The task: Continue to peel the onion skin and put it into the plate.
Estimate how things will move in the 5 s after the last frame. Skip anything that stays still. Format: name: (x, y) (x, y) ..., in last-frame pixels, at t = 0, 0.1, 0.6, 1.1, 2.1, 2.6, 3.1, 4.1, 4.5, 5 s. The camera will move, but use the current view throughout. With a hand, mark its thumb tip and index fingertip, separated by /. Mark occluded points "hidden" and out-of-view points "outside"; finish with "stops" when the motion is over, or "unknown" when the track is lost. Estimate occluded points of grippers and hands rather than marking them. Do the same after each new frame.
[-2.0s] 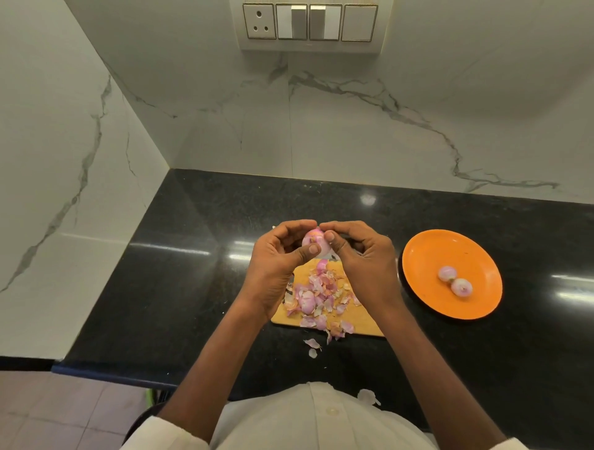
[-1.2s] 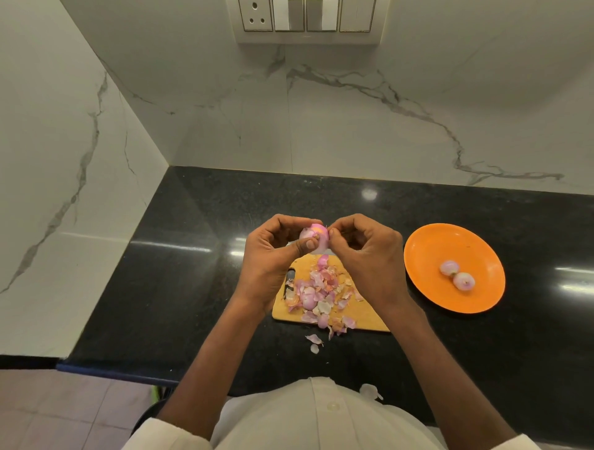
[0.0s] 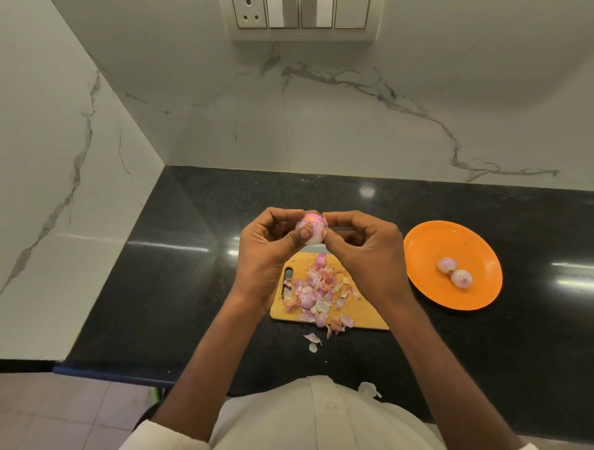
small pink onion: (313, 227) (314, 229) (317, 229) (314, 228) (311, 243) (309, 241) (311, 244) (307, 247) (308, 243) (306, 240)
left hand: (308, 231)/(303, 216) (313, 234)/(305, 218) (314, 233)/(306, 220) (313, 232)/(305, 216) (303, 232)/(314, 223) (300, 225)/(309, 218) (300, 229)/(310, 225) (297, 220)/(313, 234) (293, 218)/(311, 231) (288, 217)/(305, 226)
right hand: (322, 230)/(325, 215) (324, 228)/(327, 217) (336, 228)/(332, 217) (327, 230)/(328, 219) (308, 248)/(313, 240) (311, 236)/(313, 226) (320, 231)/(319, 233) (304, 262)/(312, 243) (308, 255)/(315, 243) (304, 252)/(310, 228)

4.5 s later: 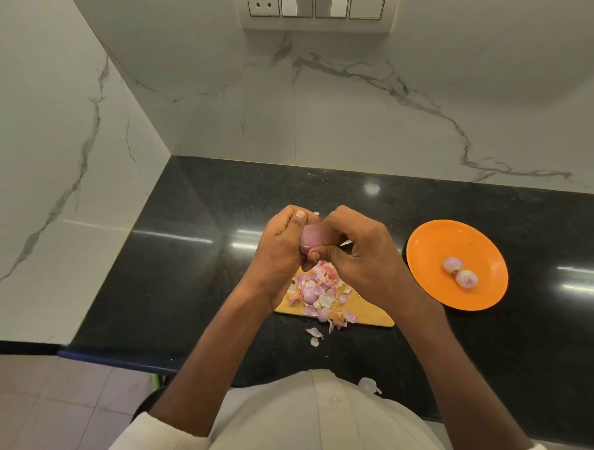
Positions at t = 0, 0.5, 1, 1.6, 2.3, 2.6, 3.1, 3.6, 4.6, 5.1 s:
small pink onion: (315, 238) (313, 234) (312, 238) (314, 227) (321, 221) (318, 222) (322, 221) (321, 219) (318, 222) (309, 229)
left hand: (301, 212)/(318, 225) (296, 211)/(312, 220) (297, 220)/(314, 225) (305, 216)/(308, 211) (316, 225)/(316, 209) (311, 223)/(310, 207) (318, 226)/(315, 209) (314, 217)/(312, 204) (306, 219)/(315, 211) (294, 216)/(307, 213)
right hand: (314, 250)/(322, 238) (310, 246)/(318, 222) (316, 248)/(317, 240) (325, 223)/(326, 210) (331, 221)/(335, 213) (333, 218)/(334, 209) (326, 224)/(332, 215) (331, 215)/(334, 206) (346, 218)/(340, 211) (316, 230)/(319, 211)

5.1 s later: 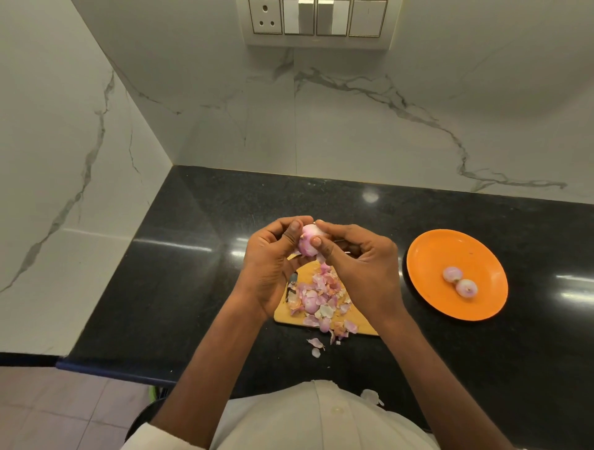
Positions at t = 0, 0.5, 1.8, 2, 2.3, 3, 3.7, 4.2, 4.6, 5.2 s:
small pink onion: (311, 239) (319, 234) (318, 243) (319, 247) (321, 255) (323, 243) (319, 248) (325, 245) (327, 249) (321, 241)
left hand: (296, 226)/(309, 224) (302, 223)/(314, 219) (315, 234)/(310, 241) (316, 231)/(311, 239) (318, 234)/(321, 248) (315, 232)/(318, 239) (321, 253)/(327, 237) (318, 231)/(327, 231) (318, 232)/(329, 236) (315, 239)/(321, 227)
right hand: (318, 241)/(321, 222) (339, 229)/(340, 218) (329, 241)/(328, 225) (323, 247)/(324, 234) (315, 261)/(323, 247) (335, 237)/(330, 230) (324, 246)/(329, 242) (323, 252)/(325, 229) (328, 256)/(336, 247) (340, 240)/(335, 226)

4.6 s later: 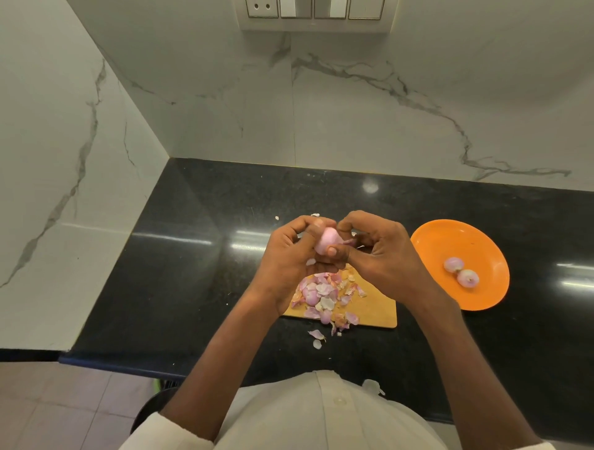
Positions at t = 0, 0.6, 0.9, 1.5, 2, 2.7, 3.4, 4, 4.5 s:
small pink onion: (328, 241) (321, 233) (319, 237) (315, 245) (321, 250) (319, 240) (316, 234) (319, 233) (319, 226)
left hand: (318, 225)/(329, 228) (314, 231)/(321, 219) (310, 231)/(321, 225) (314, 231)/(316, 237) (322, 233)/(324, 236) (307, 227)/(321, 225) (318, 238)/(317, 221) (322, 240)/(319, 223) (315, 230)/(314, 209)
right hand: (328, 248)/(336, 239) (341, 232)/(335, 218) (351, 228)/(340, 219) (310, 254)/(319, 236) (319, 252)/(329, 248) (331, 238)/(331, 230) (324, 228)/(329, 224) (332, 229)/(333, 224) (342, 219)/(334, 217)

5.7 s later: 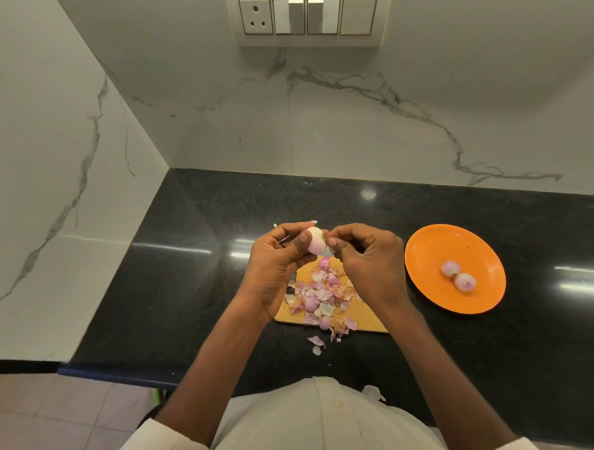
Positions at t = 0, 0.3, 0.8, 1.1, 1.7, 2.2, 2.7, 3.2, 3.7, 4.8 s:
small pink onion: (316, 241) (314, 242) (304, 251) (308, 245) (309, 243) (315, 243) (316, 234) (324, 239) (328, 234) (325, 233)
left hand: (306, 235)/(312, 227) (304, 232)/(311, 230) (299, 249)/(311, 244) (308, 241)/(318, 237) (298, 234)/(305, 233) (302, 232)/(310, 241) (290, 227)/(302, 232) (306, 241)/(319, 239) (299, 229)/(311, 241) (294, 230)/(318, 239)
right hand: (334, 239)/(330, 232) (329, 240)/(330, 229) (320, 250)/(320, 251) (316, 247)/(320, 252) (312, 250)/(313, 229) (319, 250)/(313, 230) (321, 235)/(312, 224) (327, 234)/(315, 232) (337, 228)/(322, 229) (324, 242)/(326, 219)

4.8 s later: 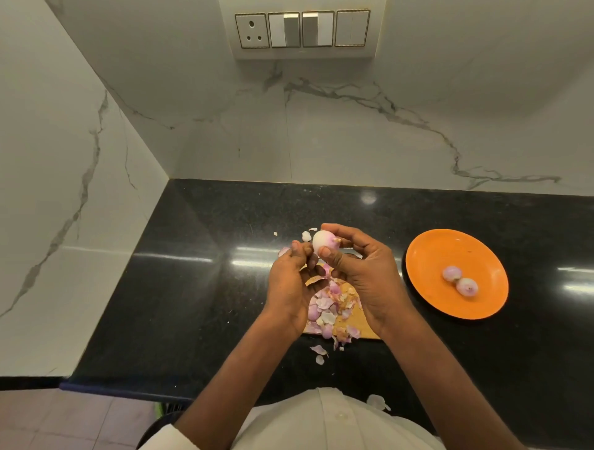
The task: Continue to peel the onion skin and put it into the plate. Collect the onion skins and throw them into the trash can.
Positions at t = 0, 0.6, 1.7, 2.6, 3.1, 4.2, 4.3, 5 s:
small pink onion: (325, 242) (323, 263) (325, 301) (343, 296) (343, 276) (435, 269) (432, 267) (430, 270)
left hand: (294, 240)/(318, 248) (315, 256)/(318, 254) (317, 294)/(325, 286) (339, 275)/(357, 290) (335, 261)/(351, 259) (365, 277)/(377, 270) (355, 280)/(367, 272) (306, 306)/(297, 282)
right hand: (324, 251)/(326, 228) (327, 258)/(327, 251) (333, 285)/(326, 299) (353, 273)/(346, 300) (370, 264)/(367, 271) (433, 266)/(432, 262) (435, 264)/(434, 260) (341, 303)/(343, 277)

